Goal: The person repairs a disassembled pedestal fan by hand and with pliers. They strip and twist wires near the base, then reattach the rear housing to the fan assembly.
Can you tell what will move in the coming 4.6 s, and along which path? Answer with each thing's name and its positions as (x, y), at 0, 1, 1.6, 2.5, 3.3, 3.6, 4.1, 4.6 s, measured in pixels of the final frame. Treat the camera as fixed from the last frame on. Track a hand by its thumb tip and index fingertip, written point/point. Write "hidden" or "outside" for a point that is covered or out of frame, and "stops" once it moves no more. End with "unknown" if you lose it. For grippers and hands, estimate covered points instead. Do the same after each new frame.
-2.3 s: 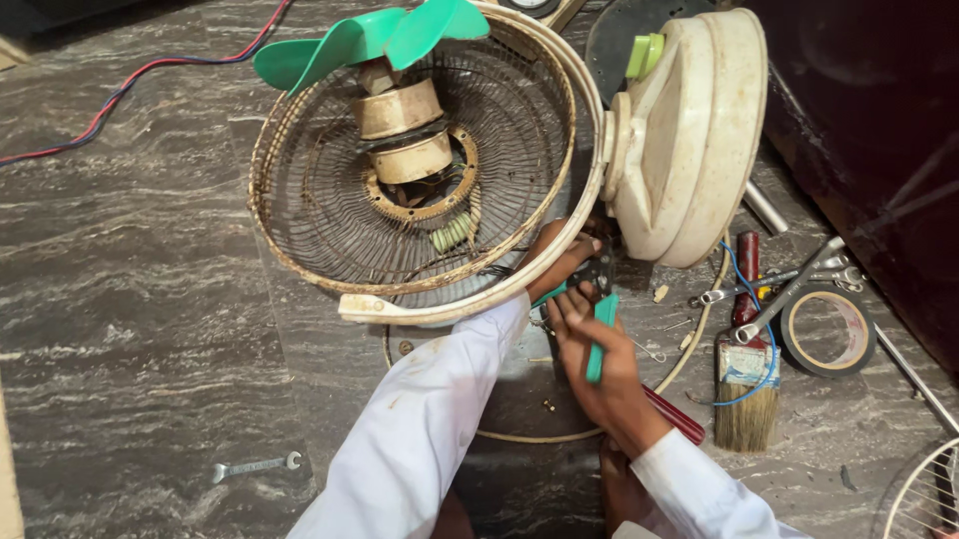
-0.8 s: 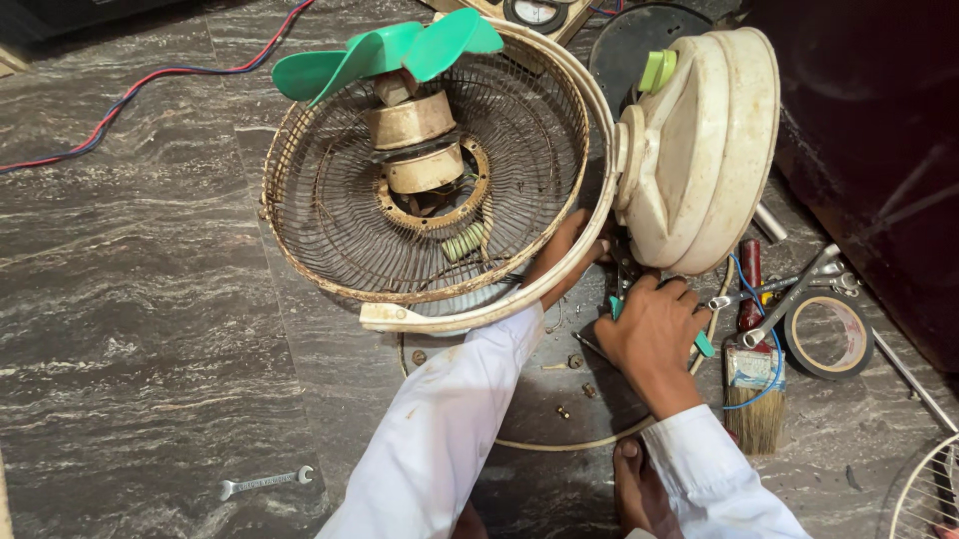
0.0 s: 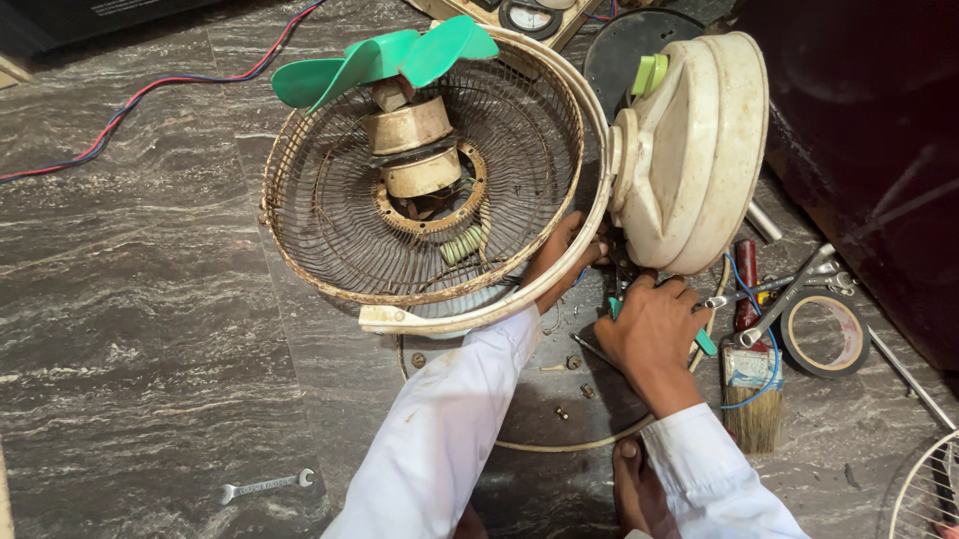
green-handled wire stripper pliers: (635, 304) (636, 304) (631, 307) (636, 315) (623, 322) (606, 324) (632, 312) (614, 287)
left hand: (606, 247)/(605, 224) (600, 254)/(604, 242) (598, 261)/(597, 239) (597, 254)/(604, 250) (599, 259)/(600, 261) (599, 252)/(602, 245) stops
right hand: (613, 323)/(651, 294) (616, 325)/(647, 296) (622, 323)/(636, 293) (658, 318)/(609, 288) (633, 319)/(599, 290) (604, 352)/(589, 317) (639, 355)/(627, 335) (612, 314)/(601, 312)

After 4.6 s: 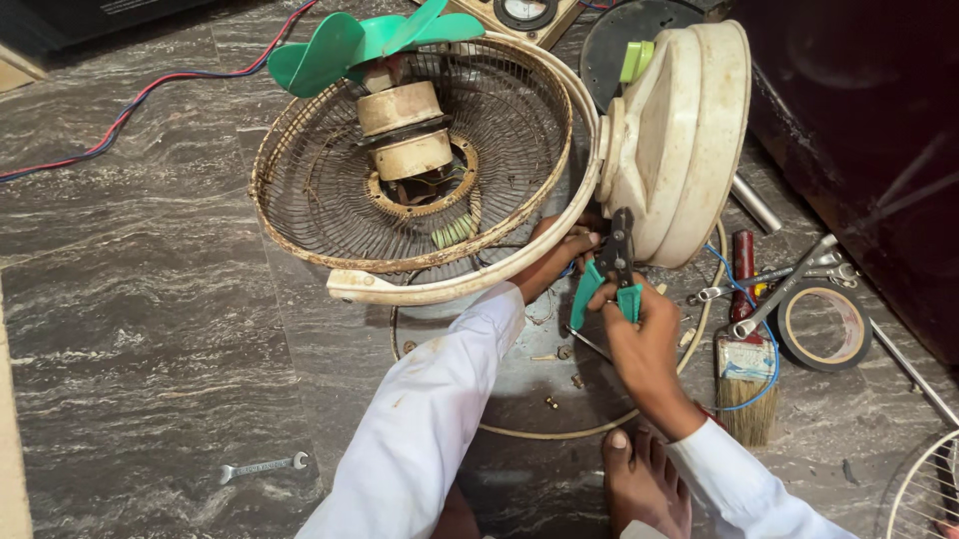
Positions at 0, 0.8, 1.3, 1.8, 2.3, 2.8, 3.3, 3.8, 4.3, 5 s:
green-handled wire stripper pliers: (610, 275) (607, 254) (610, 253) (587, 321) (611, 346) (640, 317) (642, 305) (637, 306) (625, 303) (616, 311)
left hand: (597, 241)/(604, 227) (612, 281)/(611, 236) (589, 254)/(591, 222) (605, 286)/(596, 220) (599, 246)/(599, 249) (601, 242)/(596, 257) (598, 262)/(599, 236) (599, 258)/(598, 232) (599, 258)/(598, 239) (601, 256)/(595, 243)
right hand: (608, 303)/(597, 301) (598, 279)/(580, 257) (578, 307)/(613, 234) (585, 331)/(582, 262) (608, 356)/(595, 303) (620, 340)/(650, 291) (622, 323)/(648, 282) (618, 319)/(644, 289) (596, 316)/(637, 286) (610, 308)/(622, 293)

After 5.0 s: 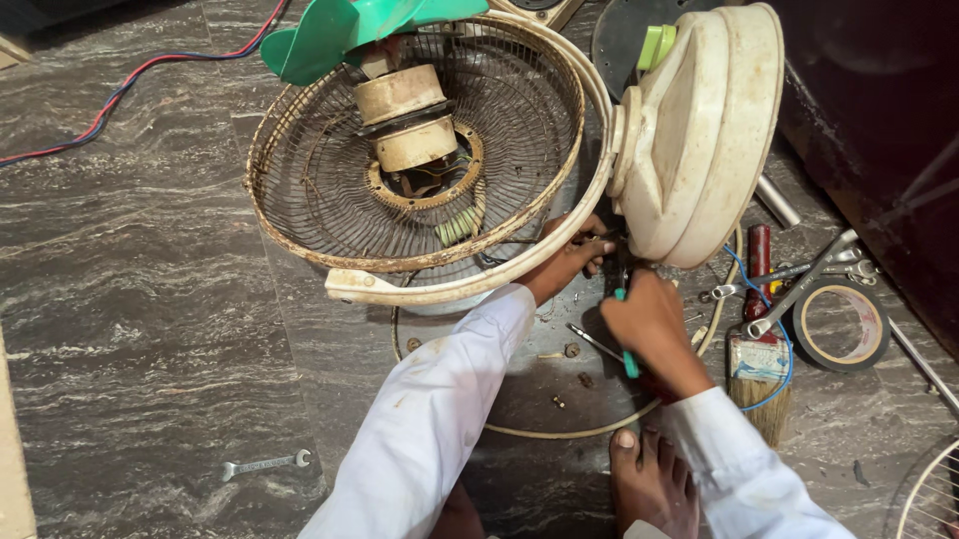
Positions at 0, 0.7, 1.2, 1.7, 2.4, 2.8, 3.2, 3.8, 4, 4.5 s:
green-handled wire stripper pliers: (623, 302) (625, 297) (627, 300) (626, 307) (634, 301) (644, 302) (647, 299) (685, 324) (697, 310) (695, 315)
right hand: (617, 300)/(630, 284) (618, 299)/(634, 294) (620, 310)/(641, 296) (625, 304)/(611, 282) (614, 342)/(664, 309) (623, 322)/(680, 293) (645, 320)/(667, 299) (679, 369)/(696, 343) (651, 331)/(682, 303) (645, 325)/(654, 298)

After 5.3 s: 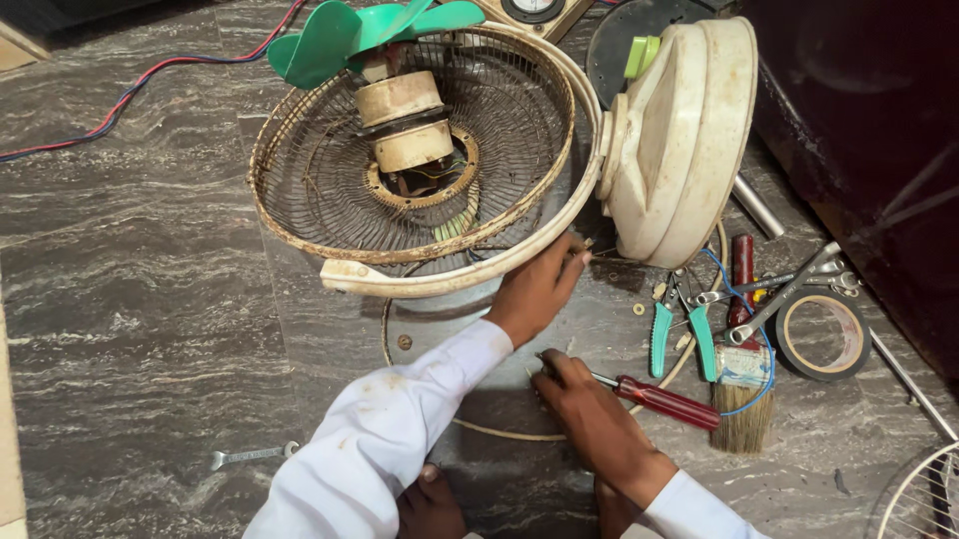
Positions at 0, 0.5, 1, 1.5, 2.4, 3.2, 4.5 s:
small brown round washer: (405, 341) (405, 341) (405, 341) (405, 341) (405, 341) (405, 341) (428, 355)
left hand: (586, 259)/(578, 251) (550, 233)/(540, 217) (527, 337)/(533, 296) (486, 357)/(487, 336) (433, 385)/(409, 375) (486, 399)/(486, 419) (431, 356)/(431, 344)
right hand: (555, 407)/(534, 374) (543, 395)/(533, 375) (586, 336)/(579, 328) (583, 332)/(570, 312) (555, 332)/(559, 313) (491, 416)/(485, 389) (525, 369)/(521, 342)

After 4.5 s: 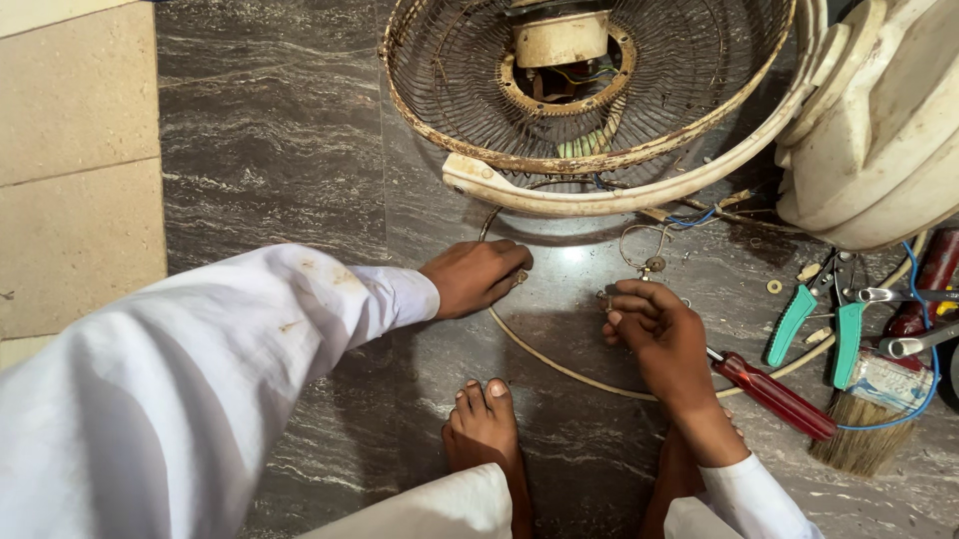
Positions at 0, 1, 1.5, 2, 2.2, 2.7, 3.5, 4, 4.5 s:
small brown round washer: (518, 277) (547, 295) (559, 302) (602, 294) stops
left hand: (520, 279)/(521, 267) (528, 283)/(527, 276) (550, 311)/(558, 302) (542, 298)/(560, 274) (555, 315)/(569, 294) (571, 325)/(580, 315) (611, 296)/(606, 286) (615, 269)/(606, 250) (535, 203)/(536, 200)
right hand: (614, 317)/(617, 288) (619, 328)/(651, 281) (622, 331)/(638, 300) (641, 329)/(643, 305) (623, 337)/(634, 315) (585, 335)/(590, 321) (634, 300)/(612, 302) (645, 283)/(648, 271) (678, 279)/(652, 231)

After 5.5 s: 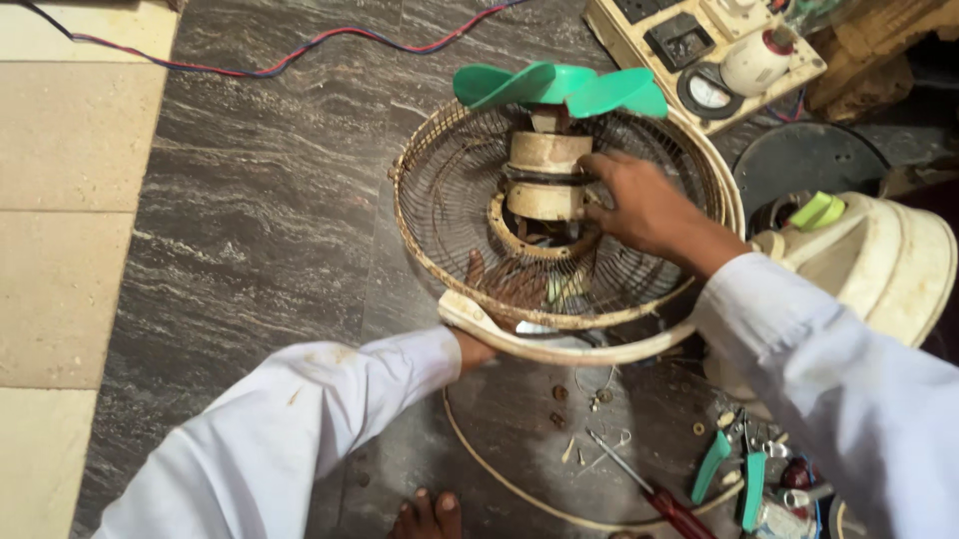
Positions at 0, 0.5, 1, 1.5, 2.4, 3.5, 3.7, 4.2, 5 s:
cream fan with green blades and wire guard: (629, 234) (625, 224) (616, 217) (623, 212) (594, 212) (583, 218) (580, 221) (569, 228) (587, 222)
left hand: (523, 323)/(536, 296) (541, 267)/(554, 263) (516, 269)/(528, 240) (520, 237)/(531, 225) (479, 300)/(487, 280) (624, 337)/(632, 305) (614, 344)/(630, 313) (605, 342)/(610, 329) (628, 340)/(627, 347)
right hand: (582, 211)/(582, 159) (618, 245)/(608, 210) (625, 244)/(602, 217) (644, 234)/(631, 215) (731, 302)/(729, 246) (738, 378)/(729, 363) (712, 375)/(700, 369) (677, 379)/(663, 334) (673, 347)/(652, 319)

